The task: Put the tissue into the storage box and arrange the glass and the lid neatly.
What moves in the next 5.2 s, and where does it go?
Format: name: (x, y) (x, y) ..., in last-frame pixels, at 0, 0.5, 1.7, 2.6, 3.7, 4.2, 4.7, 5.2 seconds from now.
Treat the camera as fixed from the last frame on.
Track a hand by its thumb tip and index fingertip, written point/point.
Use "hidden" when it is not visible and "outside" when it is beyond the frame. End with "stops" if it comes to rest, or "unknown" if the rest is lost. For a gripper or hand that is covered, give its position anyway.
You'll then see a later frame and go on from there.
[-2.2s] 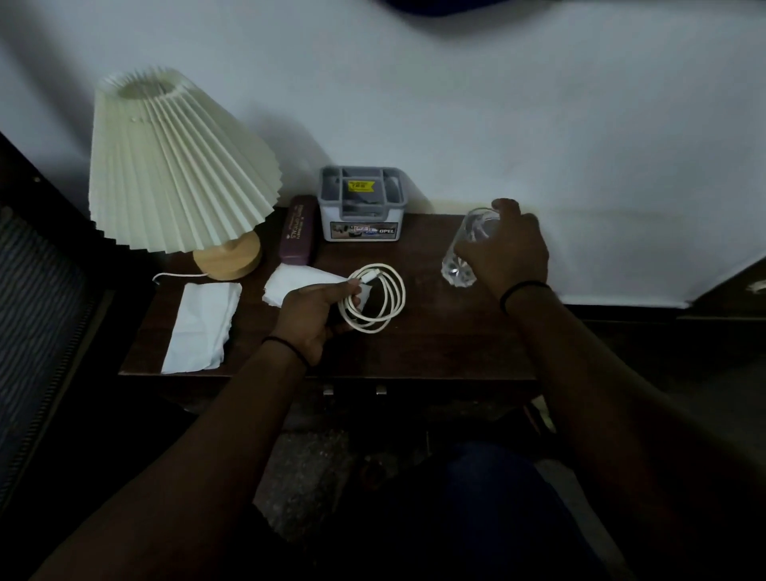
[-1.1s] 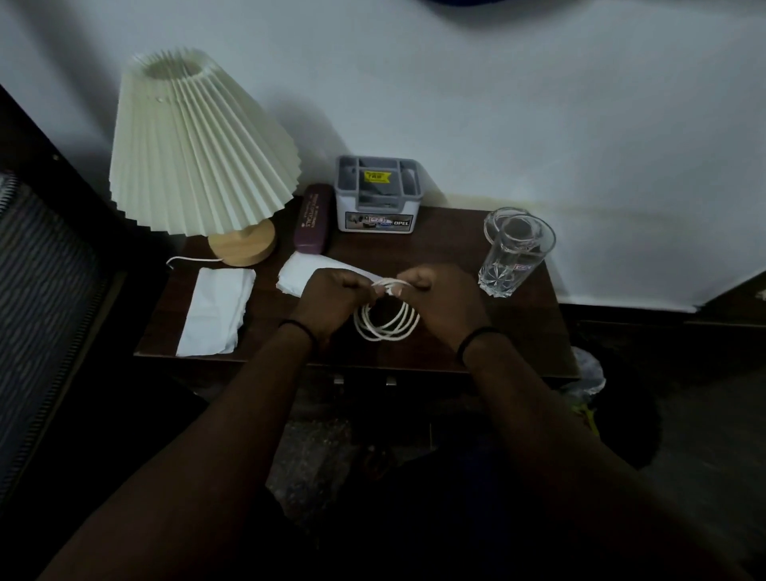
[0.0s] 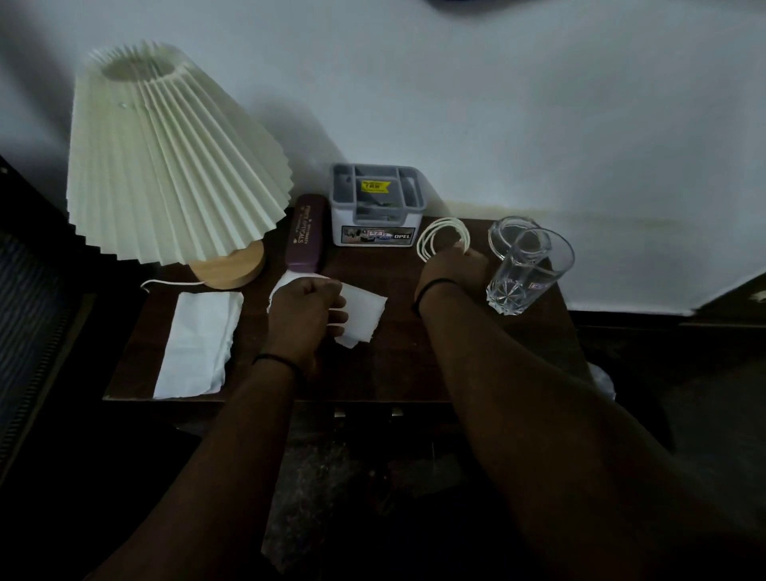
folded white tissue: (335, 307) (335, 307) (322, 321) (365, 311) (422, 167) (411, 167) (411, 180) (414, 183)
left hand: (338, 285)/(342, 288) (328, 287)/(334, 288) (284, 300)/(283, 320) (331, 292)/(335, 284) (328, 283)/(329, 292) (325, 281)/(327, 289) (314, 277)/(317, 285) (314, 278)/(317, 287)
right hand: (462, 240)/(457, 249) (467, 232)/(468, 242) (338, 321)/(357, 311) (386, 289)/(383, 272) (447, 128)/(442, 130) (433, 141)/(436, 143) (435, 134)/(434, 131) (428, 163)/(434, 160)

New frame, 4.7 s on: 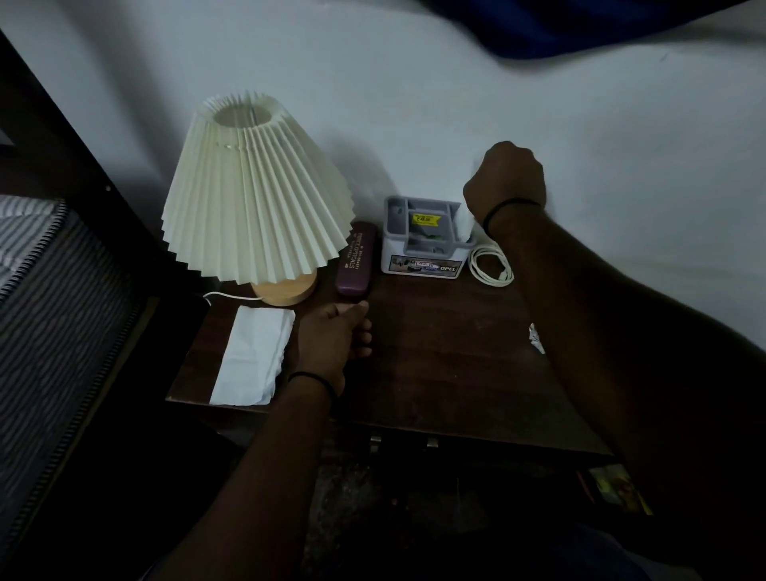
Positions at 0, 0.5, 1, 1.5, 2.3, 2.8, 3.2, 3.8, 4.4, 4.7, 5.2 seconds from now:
folded white tissue: (254, 355) (254, 355) (254, 355) (258, 347) (338, 367) (371, 377) (415, 291) (401, 201) (394, 197) (407, 208) (406, 205)
left hand: (365, 303)/(367, 311) (364, 304)/(366, 313) (356, 298)/(359, 308) (233, 359)/(196, 348) (345, 360)/(334, 354) (357, 378)/(358, 362) (345, 337)/(339, 343) (359, 306)/(357, 322) (360, 304)/(359, 322) (358, 303)/(357, 322) (365, 314)/(363, 337)
right hand: (492, 177)/(490, 174) (481, 202)/(486, 200) (485, 185)/(512, 176) (356, 321)/(358, 327) (361, 333)/(388, 297) (382, 355)/(374, 346) (426, 275)/(433, 250) (420, 158)/(418, 163) (396, 177)/(408, 180) (417, 177)/(435, 186) (469, 246)/(462, 257)

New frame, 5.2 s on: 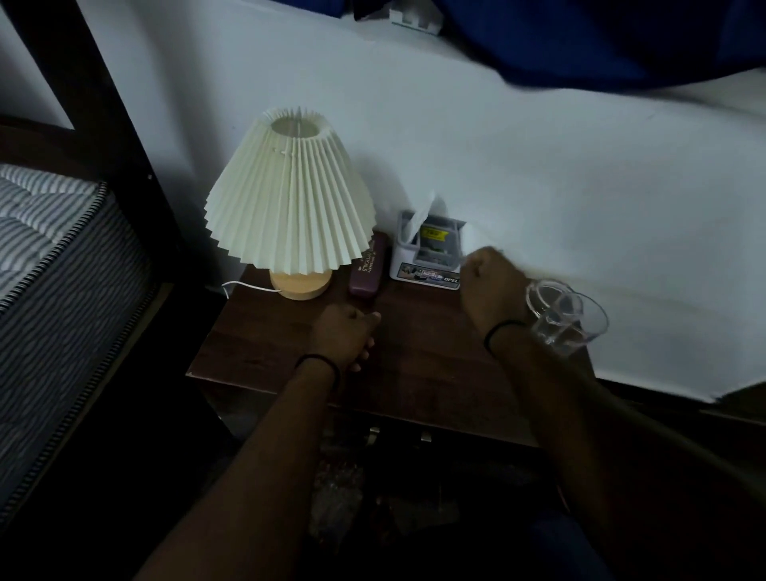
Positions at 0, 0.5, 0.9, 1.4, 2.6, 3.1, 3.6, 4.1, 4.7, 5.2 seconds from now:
clear drinking glass: (569, 325) (569, 325) (569, 325) (551, 325) (506, 309) (505, 310) (505, 310) (508, 312) (569, 287) (569, 277)
round clear glass lid: (552, 300) (552, 300) (552, 300) (552, 300) (555, 292) (546, 295) (541, 296) (569, 299) stops
left hand: (377, 312)/(373, 333) (401, 354)/(391, 336) (396, 362)/(386, 339) (446, 350)/(432, 320) (520, 340)/(488, 303) (518, 339)/(487, 302) (517, 340)/(489, 301) (522, 349)/(494, 302) (476, 356)/(462, 315) (475, 350)/(465, 315)
right hand: (474, 259)/(468, 268) (452, 363)/(450, 349) (545, 360)/(569, 372) (523, 346)/(559, 326) (547, 290)/(561, 294) (586, 284)/(577, 296) (577, 290)/(575, 298) (545, 291)/(537, 297) (551, 278)/(591, 267) (555, 261)/(595, 256)

